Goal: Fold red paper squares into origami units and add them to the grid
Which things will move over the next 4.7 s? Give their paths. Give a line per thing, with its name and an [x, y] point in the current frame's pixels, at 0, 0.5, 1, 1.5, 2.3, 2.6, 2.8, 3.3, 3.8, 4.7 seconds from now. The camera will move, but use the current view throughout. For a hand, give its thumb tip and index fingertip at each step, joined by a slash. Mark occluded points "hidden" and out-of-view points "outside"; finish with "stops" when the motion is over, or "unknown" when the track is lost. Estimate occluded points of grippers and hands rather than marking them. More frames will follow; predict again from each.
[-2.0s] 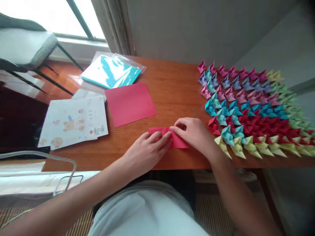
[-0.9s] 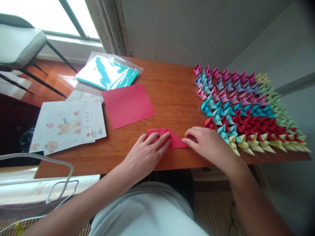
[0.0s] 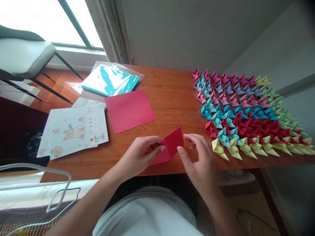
left hand: [166, 146]/[164, 153] [158, 142]/[163, 135] [155, 143]/[161, 136] [156, 143]/[162, 136] [161, 149]/[165, 145] stops
right hand: [181, 148]/[183, 138] [180, 138]/[181, 139] [180, 139]/[179, 140] [174, 155]/[164, 150] [174, 155]/[165, 151] [174, 154]/[165, 150] [174, 155]/[165, 151] [166, 133]/[166, 136] stops

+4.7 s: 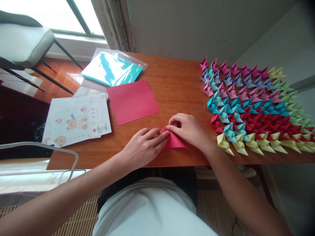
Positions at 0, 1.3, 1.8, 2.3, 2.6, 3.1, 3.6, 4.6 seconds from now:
right hand: [168, 126]/[170, 128] [179, 149]/[170, 145] [179, 149]/[170, 145] [178, 149]/[170, 144] [177, 149]/[171, 143] [167, 126]/[174, 130] [180, 139]/[188, 140] [179, 142]/[184, 144]

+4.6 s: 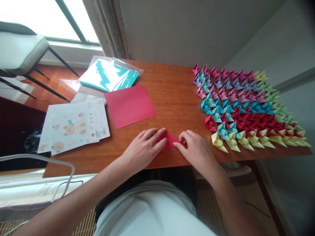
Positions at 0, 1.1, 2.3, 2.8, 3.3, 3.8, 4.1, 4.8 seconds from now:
red origami paper: [169, 140] [172, 143] [173, 140] [174, 137] [174, 144] [173, 152] [176, 151] [175, 153]
left hand: [158, 145]/[165, 140] [174, 152]/[175, 130] [174, 144]/[173, 128] [176, 145]/[175, 134] [169, 149]/[176, 129] [174, 138]/[179, 136] [179, 142]/[177, 140] [177, 153]/[178, 148]
right hand: [177, 143]/[182, 145] [183, 130]/[180, 132] [178, 136]/[177, 124] [179, 141]/[175, 125] [183, 138]/[173, 133] [178, 148]/[170, 140] [184, 146]/[177, 137] [178, 142]/[175, 142]

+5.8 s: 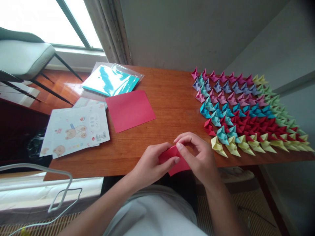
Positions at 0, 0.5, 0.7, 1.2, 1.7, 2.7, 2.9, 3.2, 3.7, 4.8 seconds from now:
red origami paper: [175, 160] [174, 161] [174, 162] [174, 158] [172, 155] [172, 158] [170, 156] stops
left hand: [179, 158]/[172, 162] [176, 155]/[165, 163] [175, 153]/[165, 164] [171, 147]/[170, 158] [171, 151]/[168, 157] [168, 146]/[171, 147] [166, 144]/[169, 141] [167, 143]/[169, 141] [165, 144]/[167, 143] [164, 138]/[166, 135]
right hand: [179, 145]/[179, 149] [176, 144]/[176, 148] [175, 144]/[176, 147] [180, 144]/[177, 151] [180, 145]/[177, 147] [173, 169]/[176, 143] [169, 169]/[167, 144] [173, 165]/[165, 151] [176, 167]/[165, 155] [184, 160]/[181, 140]

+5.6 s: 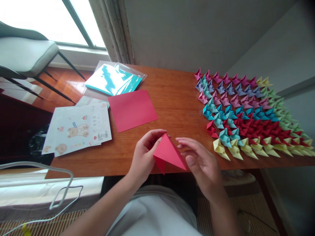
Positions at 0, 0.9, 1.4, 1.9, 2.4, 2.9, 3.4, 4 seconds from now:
red origami paper: [168, 153] [173, 148] [168, 149] [170, 150] [169, 148] [165, 145] [173, 149] [180, 157]
left hand: [166, 138]/[166, 134] [165, 137]/[167, 131] [160, 134]/[167, 132] [171, 145]/[172, 133] [167, 142]/[170, 133] [160, 138]/[165, 131] [169, 140]/[171, 134] [168, 143]/[175, 138]
right hand: [186, 154]/[178, 142] [176, 157]/[176, 139] [169, 169]/[169, 149] [180, 151]/[178, 142] [173, 153]/[173, 141] [181, 149]/[179, 135] [184, 149]/[179, 143] [188, 153]/[184, 148]

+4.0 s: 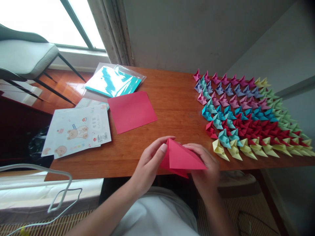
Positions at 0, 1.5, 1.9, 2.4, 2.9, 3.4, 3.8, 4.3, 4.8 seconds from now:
red origami paper: [179, 158] [176, 157] [167, 156] [174, 158] [183, 161] [184, 165] [181, 167] [186, 176] [191, 181]
left hand: [167, 145]/[174, 139] [172, 147]/[175, 141] [167, 144]/[171, 136] [170, 145]/[174, 138] [173, 151]/[178, 144] [174, 153]/[175, 151] [169, 152]/[174, 153] [174, 158]/[175, 159] [178, 167]/[177, 173]
right hand: [188, 154]/[184, 150] [186, 157]/[184, 144] [187, 160]/[191, 139] [185, 155]/[180, 148] [191, 157]/[187, 149] [199, 154]/[196, 150] [205, 159]/[196, 162] [197, 161]/[192, 159] [206, 169]/[198, 166]

